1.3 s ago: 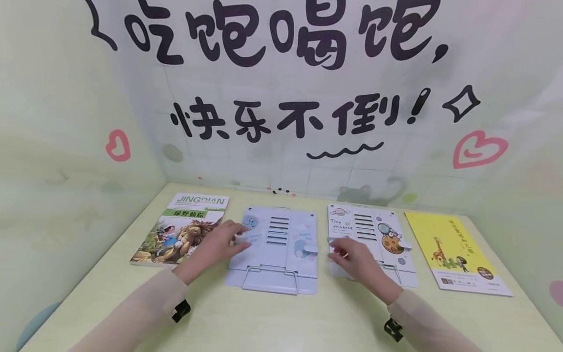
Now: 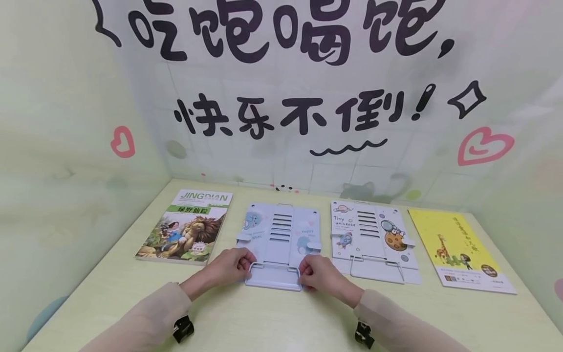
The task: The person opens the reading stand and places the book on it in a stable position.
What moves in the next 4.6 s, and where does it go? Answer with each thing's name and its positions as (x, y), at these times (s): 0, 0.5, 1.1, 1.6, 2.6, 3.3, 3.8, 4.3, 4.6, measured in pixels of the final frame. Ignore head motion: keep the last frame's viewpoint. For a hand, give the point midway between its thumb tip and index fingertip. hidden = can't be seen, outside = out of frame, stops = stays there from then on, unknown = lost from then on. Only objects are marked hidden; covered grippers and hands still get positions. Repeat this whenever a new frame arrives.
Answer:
left hand: (244, 270) (244, 269) (242, 273) (239, 276) (235, 222) (237, 227) (237, 226) (236, 223) (235, 221)
right hand: (291, 278) (291, 277) (291, 279) (290, 282) (315, 236) (311, 237) (311, 237) (312, 233) (311, 232)

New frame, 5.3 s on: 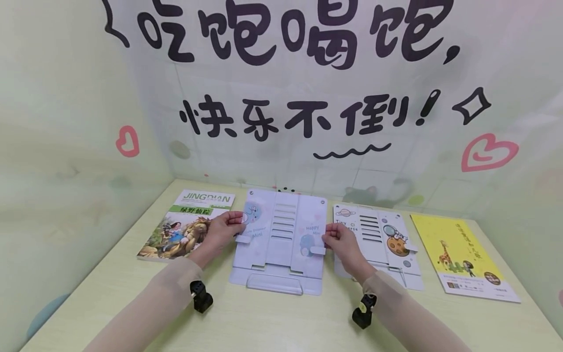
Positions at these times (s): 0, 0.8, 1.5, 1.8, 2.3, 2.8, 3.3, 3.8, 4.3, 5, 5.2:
pale blue elephant reading stand: (281, 238) (282, 236) (281, 238) (281, 239) (282, 240) (281, 241) (281, 242) (280, 243) (278, 246) (271, 251) (269, 254)
left hand: (236, 220) (234, 220) (232, 216) (239, 187) (287, 191) (295, 200) (296, 203) (295, 205) (292, 209) (282, 218) (279, 222)
right hand: (315, 233) (318, 235) (319, 238) (319, 239) (320, 239) (319, 242) (318, 247) (326, 242) (323, 233) (314, 227) (312, 227)

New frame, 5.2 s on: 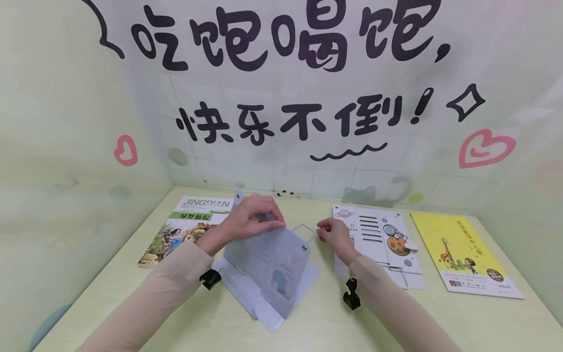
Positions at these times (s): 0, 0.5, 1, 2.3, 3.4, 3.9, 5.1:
pale blue elephant reading stand: (266, 257) (261, 264) stops
left hand: (275, 225) (267, 233) (262, 237) (261, 241) (259, 232) (267, 229) (271, 232)
right hand: (310, 229) (305, 234) (308, 239) (308, 239) (312, 249) (306, 256) (281, 281)

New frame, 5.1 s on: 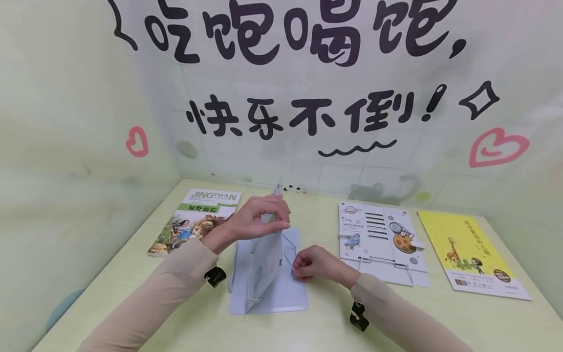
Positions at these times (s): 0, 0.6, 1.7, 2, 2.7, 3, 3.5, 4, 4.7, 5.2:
pale blue elephant reading stand: (267, 261) (269, 261) (271, 260) (272, 260) (271, 257) (272, 255) (271, 254) (276, 241) (278, 220) (280, 214)
left hand: (280, 226) (285, 227) (289, 229) (288, 229) (286, 206) (271, 191) (265, 205) (254, 200) (236, 203) (237, 203)
right hand: (287, 274) (286, 275) (287, 276) (288, 277) (286, 282) (272, 296) (262, 289) (287, 270) (311, 224) (313, 212)

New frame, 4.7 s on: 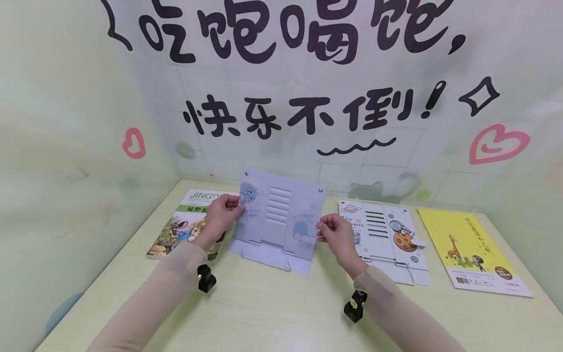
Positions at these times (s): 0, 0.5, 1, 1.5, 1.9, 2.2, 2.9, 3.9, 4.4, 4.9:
pale blue elephant reading stand: (277, 220) (278, 214) (279, 211) stops
left hand: (234, 203) (236, 204) (237, 202) (237, 200) (238, 200) (234, 199) (164, 216) (156, 229) (149, 224) (147, 214)
right hand: (310, 223) (313, 212) (312, 208) (313, 207) (313, 207) (317, 201) (228, 241) (214, 249) (215, 246) (215, 233)

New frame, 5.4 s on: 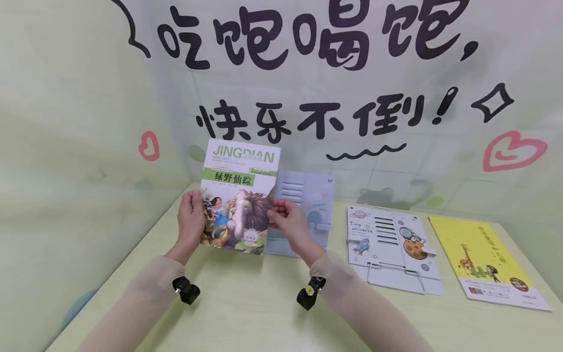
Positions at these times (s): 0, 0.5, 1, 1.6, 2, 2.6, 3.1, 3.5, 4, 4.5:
green and white book with lion cover: (238, 197) (276, 174) (290, 170) (292, 182) (292, 191) (290, 203) stops
left hand: (192, 194) (233, 176) (250, 174) (252, 185) (252, 193) (251, 203) (251, 204) (251, 205) (257, 191) (321, 229)
right hand: (261, 209) (303, 187) (317, 183) (317, 192) (315, 199) (314, 206) (313, 206) (314, 206) (343, 205) (400, 236)

